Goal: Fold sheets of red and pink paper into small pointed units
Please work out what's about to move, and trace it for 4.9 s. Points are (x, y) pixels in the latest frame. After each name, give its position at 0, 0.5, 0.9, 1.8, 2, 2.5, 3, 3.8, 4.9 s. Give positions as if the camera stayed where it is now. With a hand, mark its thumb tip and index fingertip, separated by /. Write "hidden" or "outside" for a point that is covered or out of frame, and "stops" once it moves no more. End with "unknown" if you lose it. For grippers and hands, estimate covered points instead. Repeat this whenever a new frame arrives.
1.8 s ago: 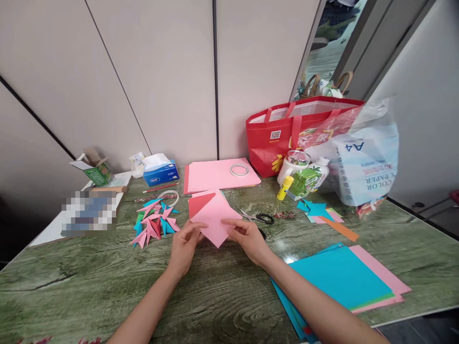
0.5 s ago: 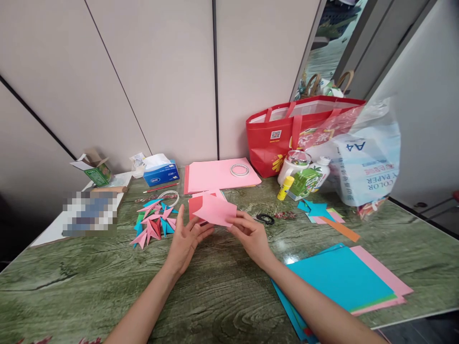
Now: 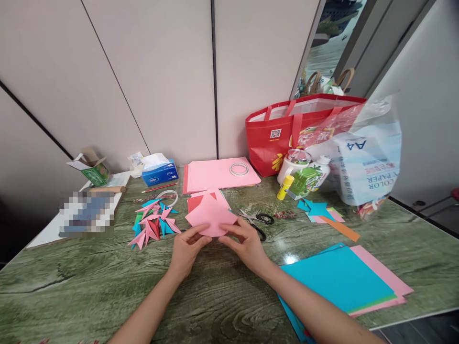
pink square paper sheet: (211, 216) (212, 219) (211, 221) (214, 224) (213, 224) (210, 227) (207, 226) (216, 222) (208, 220)
left hand: (212, 238)/(210, 226) (211, 233)/(191, 210) (212, 235)/(208, 224) (212, 235)/(213, 229) (213, 237)/(214, 230) (214, 238)/(216, 231) (211, 235)/(210, 229) (212, 239)/(215, 223) (205, 233)/(205, 222)
right hand: (220, 238)/(218, 228) (219, 237)/(222, 234) (220, 238)/(219, 240) (217, 238)/(220, 238) (217, 238)/(220, 236) (217, 239)/(223, 228) (220, 239)/(222, 225) (222, 240)/(221, 233) (226, 229)/(229, 211)

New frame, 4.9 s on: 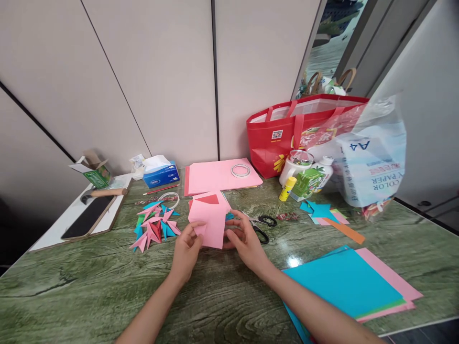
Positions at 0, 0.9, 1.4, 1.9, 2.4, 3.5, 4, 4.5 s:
pink square paper sheet: (209, 223) (218, 220) stops
left hand: (206, 235)/(206, 224) (211, 237)/(211, 225) (208, 235)/(209, 224) (216, 241)/(213, 228) (218, 243)/(216, 229) (218, 242)/(218, 230) (218, 244)/(217, 231) (216, 242)/(214, 228)
right hand: (228, 231)/(231, 213) (221, 242)/(222, 236) (221, 238)/(224, 242) (223, 234)/(227, 235) (224, 234)/(229, 233) (222, 238)/(221, 234) (222, 240)/(220, 234) (226, 238)/(224, 231)

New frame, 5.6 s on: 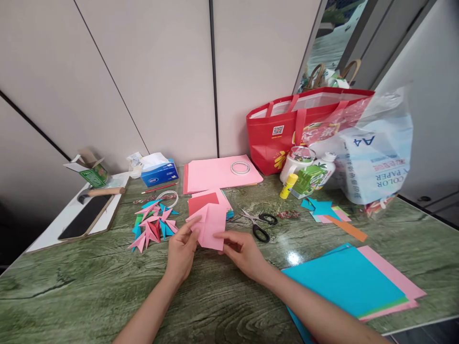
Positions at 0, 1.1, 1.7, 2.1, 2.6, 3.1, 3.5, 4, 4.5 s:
pink square paper sheet: (210, 226) (222, 226) stops
left hand: (202, 230)/(200, 217) (217, 241)/(218, 225) (221, 244)/(219, 227) (217, 241)/(219, 226) (221, 245)/(219, 227) (219, 243)/(219, 228) (218, 243)/(219, 228) (221, 246)/(219, 229) (221, 247)/(221, 232)
right hand: (222, 247)/(212, 238) (222, 237)/(229, 233) (222, 237)/(231, 234) (222, 236)/(230, 233) (224, 235)/(229, 232) (224, 234)/(227, 233) (224, 234)/(227, 232) (224, 234)/(229, 232) (223, 236)/(237, 232)

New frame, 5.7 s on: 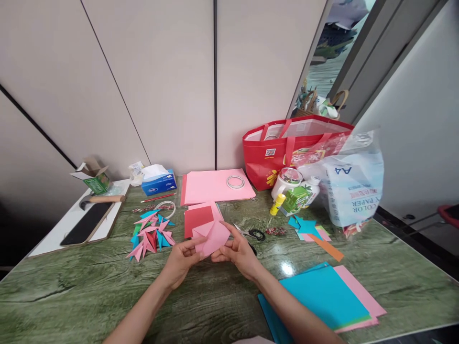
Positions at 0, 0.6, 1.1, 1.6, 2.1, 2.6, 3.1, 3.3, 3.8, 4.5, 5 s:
pink square paper sheet: (212, 238) (209, 230) (205, 237) (205, 233) (206, 230) (204, 229) (203, 230) (202, 231) (200, 229) (201, 230) (206, 231)
left hand: (206, 255)/(208, 239) (197, 229)/(194, 213) (198, 236)/(200, 228) (198, 239)/(202, 226) (202, 242)/(203, 227) (199, 237)/(200, 229) (201, 241)/(199, 231) (201, 241)/(199, 231) (200, 238)/(197, 230) (200, 240)/(198, 231) (205, 244)/(204, 231)
right hand: (220, 249)/(220, 224) (214, 234)/(214, 231) (217, 239)/(209, 235) (210, 246)/(210, 240) (210, 245)/(211, 239) (211, 244)/(210, 236) (211, 244)/(210, 238) (209, 244)/(210, 240) (210, 243)/(212, 241) (210, 243)/(213, 241) (211, 240)/(214, 240)

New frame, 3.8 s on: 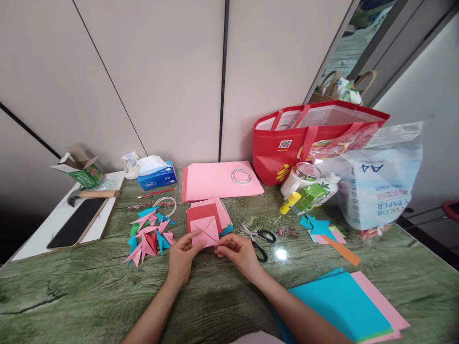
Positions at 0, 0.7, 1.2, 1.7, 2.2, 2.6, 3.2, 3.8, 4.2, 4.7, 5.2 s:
pink square paper sheet: (205, 232) (206, 233) (212, 234) (213, 235) (214, 236) (213, 236) (206, 233) (206, 233) (207, 235) (209, 236) (211, 240)
left hand: (205, 242)/(201, 231) (205, 244)/(202, 232) (212, 250)/(209, 233) (211, 248)/(210, 235) (207, 245)/(210, 234) (211, 249)/(212, 237) (207, 246)/(209, 235) (208, 246)/(209, 235) (209, 247)/(210, 236) (212, 250)/(212, 248) (212, 250)/(210, 232)
right hand: (217, 250)/(219, 245) (217, 249)/(220, 246) (219, 245)/(222, 244) (216, 247)/(221, 247) (217, 246)/(217, 242) (216, 248)/(216, 242) (217, 251)/(219, 237) (220, 245)/(222, 241) (220, 245)/(225, 237) (220, 244)/(223, 240) (220, 247)/(219, 237)

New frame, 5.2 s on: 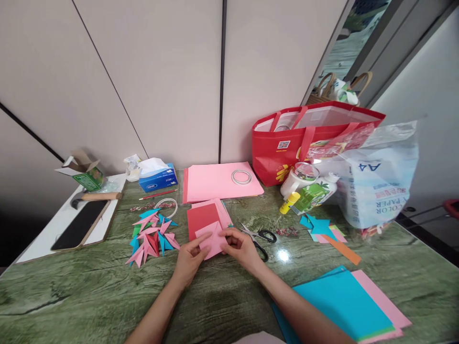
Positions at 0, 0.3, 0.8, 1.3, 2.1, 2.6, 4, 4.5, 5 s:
pink square paper sheet: (212, 240) (212, 241) (220, 252) (218, 248) (213, 244) (210, 243) (218, 250) (213, 246) (211, 251)
left hand: (213, 250)/(211, 233) (213, 250)/(211, 232) (219, 259)/(221, 239) (218, 255)/(217, 234) (213, 250)/(211, 236) (211, 248)/(210, 237) (212, 246)/(213, 234) (213, 249)/(213, 236) (214, 251)/(216, 245)
right hand: (221, 246)/(220, 237) (221, 248)/(219, 234) (224, 239)/(221, 237) (225, 238)/(225, 227) (222, 246)/(219, 240) (225, 237)/(223, 233) (223, 243)/(228, 228) (221, 246)/(220, 242) (220, 246)/(219, 245)

